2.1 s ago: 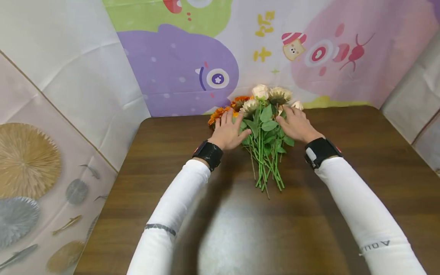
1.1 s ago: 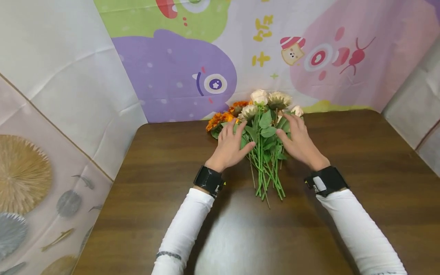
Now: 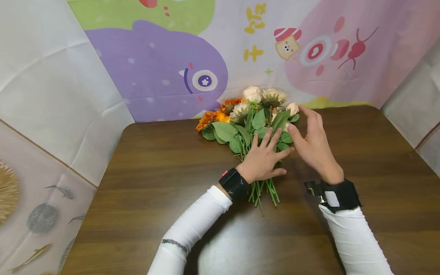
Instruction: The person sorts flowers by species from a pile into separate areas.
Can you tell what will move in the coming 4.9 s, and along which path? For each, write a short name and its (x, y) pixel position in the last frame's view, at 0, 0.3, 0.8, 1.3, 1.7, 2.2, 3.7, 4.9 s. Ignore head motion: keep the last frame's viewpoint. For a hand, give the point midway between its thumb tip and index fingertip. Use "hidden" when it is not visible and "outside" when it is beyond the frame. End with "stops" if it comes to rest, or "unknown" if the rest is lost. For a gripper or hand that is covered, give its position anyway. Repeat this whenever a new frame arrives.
right hand: (289, 116) (291, 115) (292, 114) (299, 114) (310, 114) (325, 115) (344, 124) (372, 141)

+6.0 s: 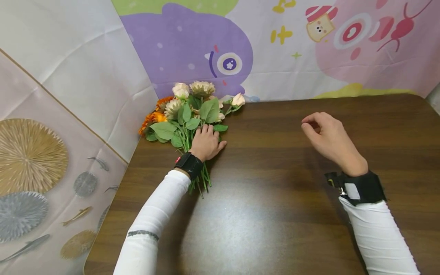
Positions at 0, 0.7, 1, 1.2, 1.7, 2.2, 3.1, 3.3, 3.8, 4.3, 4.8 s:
bunch of mixed flowers: (187, 125) (190, 135) (202, 134) (207, 130) (218, 130) stops
pale peach rose: (181, 117) (181, 117) (182, 117) (181, 117) (185, 118) (185, 118) (183, 118) (183, 118) (183, 113) (181, 105) (180, 100)
left hand: (219, 139) (214, 139) (213, 139) (213, 139) (213, 137) (187, 146) (183, 140) (181, 137) (178, 128) (176, 121) (177, 116)

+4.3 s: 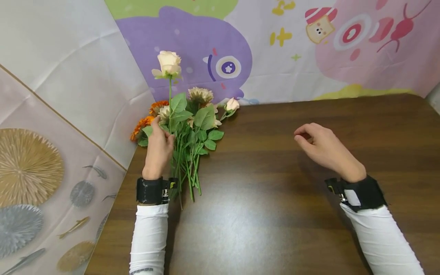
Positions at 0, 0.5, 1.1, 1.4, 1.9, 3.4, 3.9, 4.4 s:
pale peach rose: (170, 108) (169, 103) (165, 93) (198, 97) (256, 128) (378, 129) (378, 132) (378, 136)
left hand: (167, 126) (166, 120) (174, 120) (211, 134) (253, 157) (212, 132) (205, 130) (180, 126)
right hand: (289, 137) (287, 138) (280, 139) (266, 144) (253, 157) (380, 148) unknown

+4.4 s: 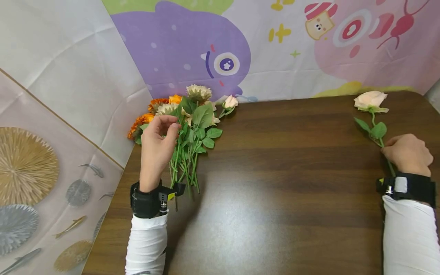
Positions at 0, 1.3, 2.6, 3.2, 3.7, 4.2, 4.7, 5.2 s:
peach rose with a loose petal: hidden hidden hidden (179, 123) (178, 122) (178, 121) (183, 119) (178, 114)
left hand: (178, 124) (180, 149) (177, 149) (177, 153) (176, 151) (177, 147) (177, 145) (176, 141)
right hand: (378, 147) (327, 119) (313, 126) (311, 126) (309, 128) (308, 129) stops

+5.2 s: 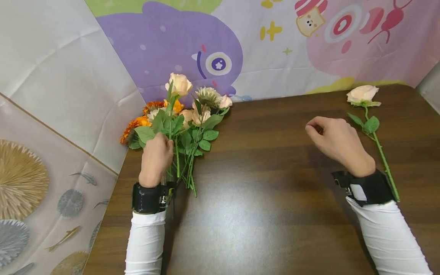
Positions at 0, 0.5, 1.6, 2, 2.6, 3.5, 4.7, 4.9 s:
peach rose with a loose petal: (171, 116) (169, 115) (163, 111) (158, 108) (150, 99) (142, 92) (170, 109) (172, 106)
left hand: (170, 144) (167, 143) (158, 133) (154, 132) (150, 126) (141, 123) (163, 134) (164, 134)

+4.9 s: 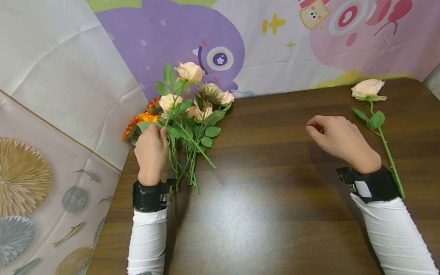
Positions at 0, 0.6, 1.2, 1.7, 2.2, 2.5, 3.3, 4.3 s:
peach rose with a loose petal: (173, 103) (165, 92) (155, 80) (163, 83) (188, 76) (194, 76) (256, 113) (384, 88)
left hand: (165, 131) (163, 128) (159, 123) (162, 123) (189, 127) (201, 131) (250, 161) (243, 155)
right hand: (301, 128) (301, 128) (300, 130) (299, 130) (297, 129) (292, 131) (250, 153) (382, 115)

